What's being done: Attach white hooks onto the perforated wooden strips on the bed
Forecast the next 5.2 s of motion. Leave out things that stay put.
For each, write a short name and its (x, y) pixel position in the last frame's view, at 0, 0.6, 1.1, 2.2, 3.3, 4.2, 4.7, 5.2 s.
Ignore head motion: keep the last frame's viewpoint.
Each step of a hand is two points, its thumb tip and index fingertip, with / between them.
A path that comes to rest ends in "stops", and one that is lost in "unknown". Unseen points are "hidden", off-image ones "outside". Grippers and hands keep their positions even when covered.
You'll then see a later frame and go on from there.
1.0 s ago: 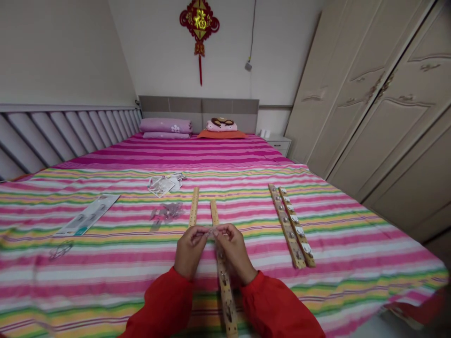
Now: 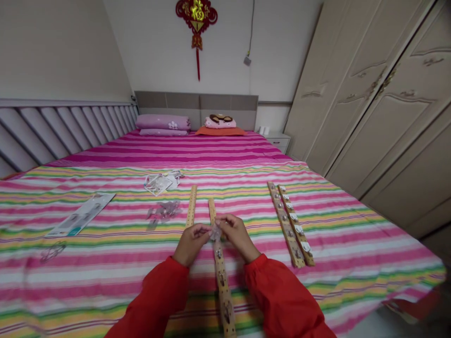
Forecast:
clear adhesive hook: (216, 233) (213, 216) stops
clear adhesive hook: hidden hidden hidden hidden (151, 216) (200, 218) (213, 209) (213, 203)
left hand: (216, 233)/(213, 232) (213, 215)/(209, 215) (212, 218)/(211, 217) (213, 219)/(215, 212) (157, 225)/(145, 223) (202, 214)/(198, 206) (212, 202)/(208, 203) (212, 202)/(209, 202)
right hand: (216, 221)/(216, 221) (217, 212)/(215, 212) (217, 215)/(215, 213) (216, 217)/(210, 212) unknown

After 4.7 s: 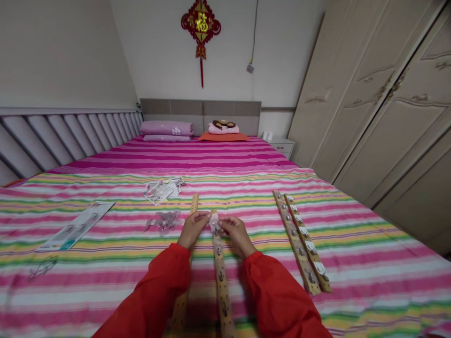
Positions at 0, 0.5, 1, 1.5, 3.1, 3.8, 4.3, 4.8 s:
left hand: (214, 216)/(210, 216) (214, 213)/(211, 213) (212, 217)/(211, 216) (212, 219)/(216, 214) (214, 220)/(213, 210) (161, 254)/(165, 249) stops
right hand: (219, 222)/(219, 220) (218, 214)/(219, 212) (218, 217)/(218, 215) (217, 218)/(213, 213) (220, 218)/(220, 212) (257, 329)/(250, 332) outside outside

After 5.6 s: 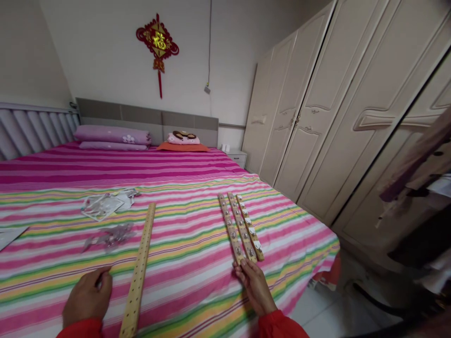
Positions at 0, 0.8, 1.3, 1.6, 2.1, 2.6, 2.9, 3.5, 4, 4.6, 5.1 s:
perforated wooden strip: (142, 263) (142, 263) (138, 270) (148, 274) (143, 270) stops
clear adhesive hook: hidden hidden hidden hidden hidden (89, 256) (102, 272) outside (167, 317) (159, 314) (155, 316)
left hand: (107, 274)/(110, 269) (103, 276)/(109, 271) (102, 278)/(109, 272) (101, 277)/(107, 271) (107, 258)/(106, 249) (95, 258)/(98, 255) (88, 278)/(93, 274) (142, 334)/(144, 335) (139, 308)/(144, 306) (150, 305)/(162, 307) (154, 301)/(162, 308)
right hand: (241, 260)/(240, 261) (161, 313)/(160, 320) (137, 324)/(138, 327) (156, 327)/(155, 327) (172, 307)/(167, 324) (174, 309)/(167, 322) (181, 305)/(174, 318) outside (172, 303)/(176, 307) (161, 297)/(165, 303) (158, 299)/(165, 303)

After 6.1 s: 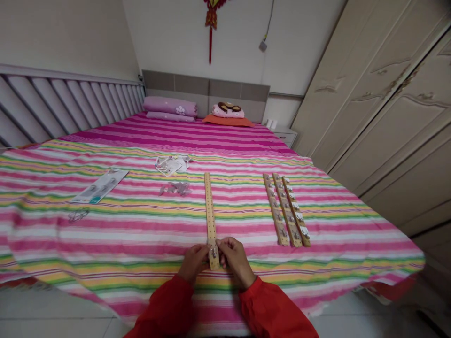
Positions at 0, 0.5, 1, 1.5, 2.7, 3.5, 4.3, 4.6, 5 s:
clear adhesive hook: (214, 251) (214, 254) (210, 244) stops
left hand: (215, 241)/(213, 249) (218, 238)/(210, 253) (213, 229)/(208, 243) (186, 205)/(185, 204) (201, 217)/(198, 221) (206, 220)/(204, 223) (207, 219)/(205, 219) (206, 219)/(204, 220) (206, 221)/(206, 214)
right hand: (217, 239)/(220, 248) (214, 251)/(217, 259) (213, 241)/(214, 251) (213, 238)/(211, 248) (214, 228)/(216, 227) (214, 223)/(216, 226) (210, 220)/(213, 221) (210, 221)/(213, 222) (211, 221)/(211, 215)

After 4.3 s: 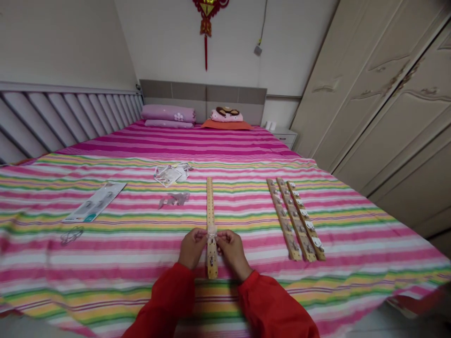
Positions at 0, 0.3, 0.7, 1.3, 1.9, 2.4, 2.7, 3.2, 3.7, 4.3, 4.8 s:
clear adhesive hook: hidden hidden hidden hidden (163, 203) (159, 209) (181, 220) (210, 234) (212, 231) (211, 219) (210, 219)
left hand: (210, 234)/(208, 234) (210, 235)/(207, 235) (210, 236)/(209, 228) (208, 239)/(213, 227) (166, 207)/(165, 201) (159, 211)/(157, 211) (180, 225)/(178, 219) (204, 237)/(203, 232) (211, 228)/(211, 225) (210, 216)/(208, 218) (210, 217)/(208, 219)
right hand: (214, 236)/(217, 236) (214, 236)/(217, 237) (215, 237)/(214, 229) (215, 241)/(208, 228) (217, 237)/(214, 225) (217, 236)/(215, 224) (219, 232)/(215, 230) (221, 232)/(216, 227) (217, 226)/(214, 222) (213, 217)/(214, 213) (212, 219)/(212, 214)

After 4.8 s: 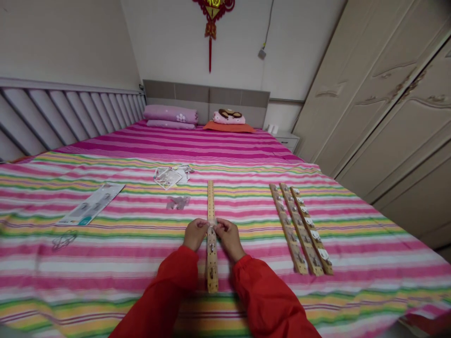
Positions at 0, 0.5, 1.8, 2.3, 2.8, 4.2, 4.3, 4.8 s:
clear adhesive hook: hidden hidden (173, 207) (168, 204) (201, 216) (212, 209) (211, 210) (212, 213)
left hand: (211, 224)/(209, 225) (210, 224)/(208, 223) (181, 212)/(179, 205) (164, 206)/(166, 204) (197, 217)/(197, 213) (213, 208)/(211, 210) stops

